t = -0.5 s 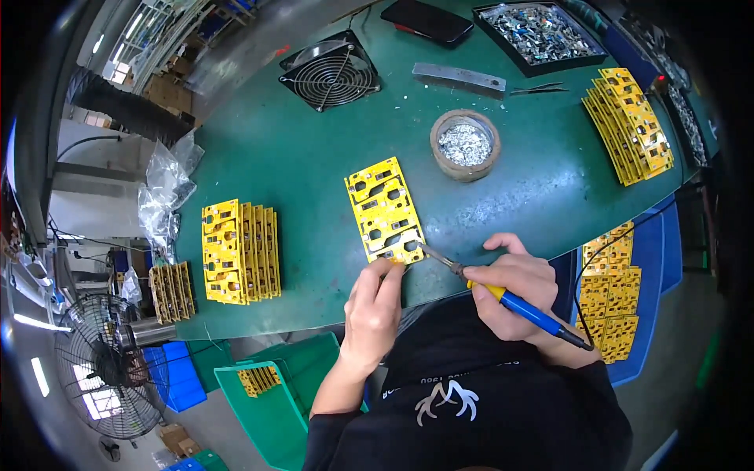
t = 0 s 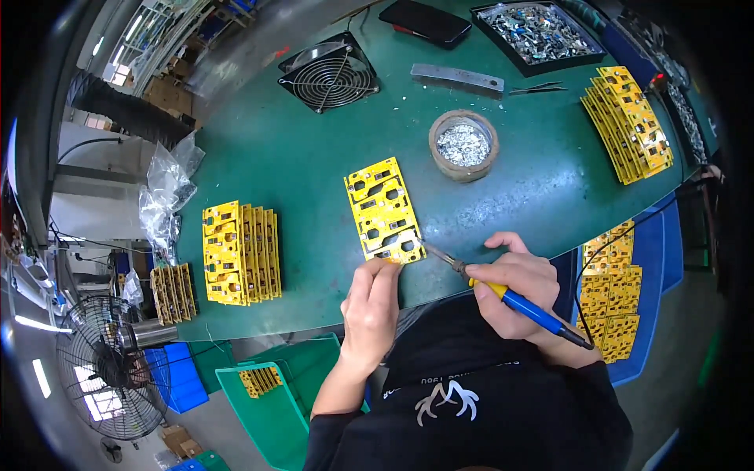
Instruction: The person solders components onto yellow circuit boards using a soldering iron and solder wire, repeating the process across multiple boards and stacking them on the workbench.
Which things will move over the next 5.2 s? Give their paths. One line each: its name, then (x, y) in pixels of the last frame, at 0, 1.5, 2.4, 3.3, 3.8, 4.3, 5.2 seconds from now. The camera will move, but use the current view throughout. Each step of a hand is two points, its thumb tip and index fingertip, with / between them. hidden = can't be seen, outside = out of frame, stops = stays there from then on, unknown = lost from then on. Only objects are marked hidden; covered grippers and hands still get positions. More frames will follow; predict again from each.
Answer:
blue and yellow soldering iron: (502, 292) (522, 234) (435, 264) (489, 227) (685, 171) (680, 176) (524, 225)
yellow circuit board: (384, 212) (384, 212) (382, 223) (453, 220) (658, 120) (640, 113) (645, 117)
yellow circuit board: (222, 252) (222, 252) (222, 252) (222, 252) (222, 252) (222, 252) (292, 240)
thin solder wire: hidden (382, 182) (370, 250) (384, 258) (383, 262) hidden hidden
left hand: (392, 275)/(394, 264) (377, 192)/(379, 176) (376, 252)/(369, 241) (382, 269)/(377, 256) (381, 272)/(373, 262) (294, 282)/(276, 271) (313, 287)/(262, 270)
right hand: (477, 285)/(470, 275) (501, 224)/(505, 197) (428, 278)/(409, 257) (459, 274)/(473, 221) (649, 164)/(683, 142) (657, 161)/(680, 138) (500, 256)/(502, 224)

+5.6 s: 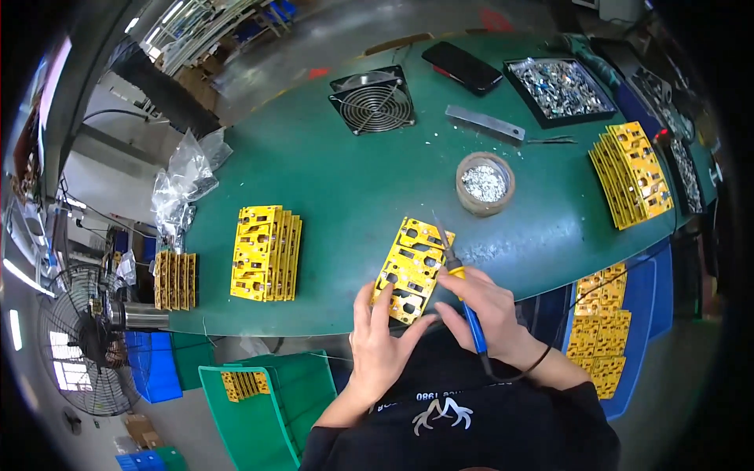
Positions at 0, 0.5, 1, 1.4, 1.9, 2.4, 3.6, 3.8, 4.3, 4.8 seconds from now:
blue and yellow soldering iron: (461, 286) (488, 276) (483, 279) (502, 291) (481, 322) (480, 319) (522, 273) (516, 268) (493, 325) (488, 317)
yellow circuit board: (412, 270) (416, 271) (417, 272) (416, 271) (416, 271) (416, 271) (406, 242) stops
thin solder wire: hidden (387, 285) (392, 243) (404, 275) (404, 274) (405, 272) hidden hidden (405, 284) (407, 285)
left hand: (425, 316)/(388, 284) (394, 292)/(383, 285) (393, 245)/(390, 240) (398, 283)/(398, 276) (415, 283)/(416, 269) (415, 287)/(415, 269) (402, 264)/(400, 238) (397, 256)/(390, 239) (415, 300)/(413, 286) (417, 295)/(415, 285)
right hand: (442, 305)/(443, 277) (472, 278)/(468, 261) (469, 287)/(466, 271) (481, 291)/(491, 255) (462, 317)/(462, 293) (458, 313)/(456, 291) (498, 264)/(506, 239) (495, 260)/(503, 234) (468, 311)/(466, 303) (464, 308)/(461, 298)

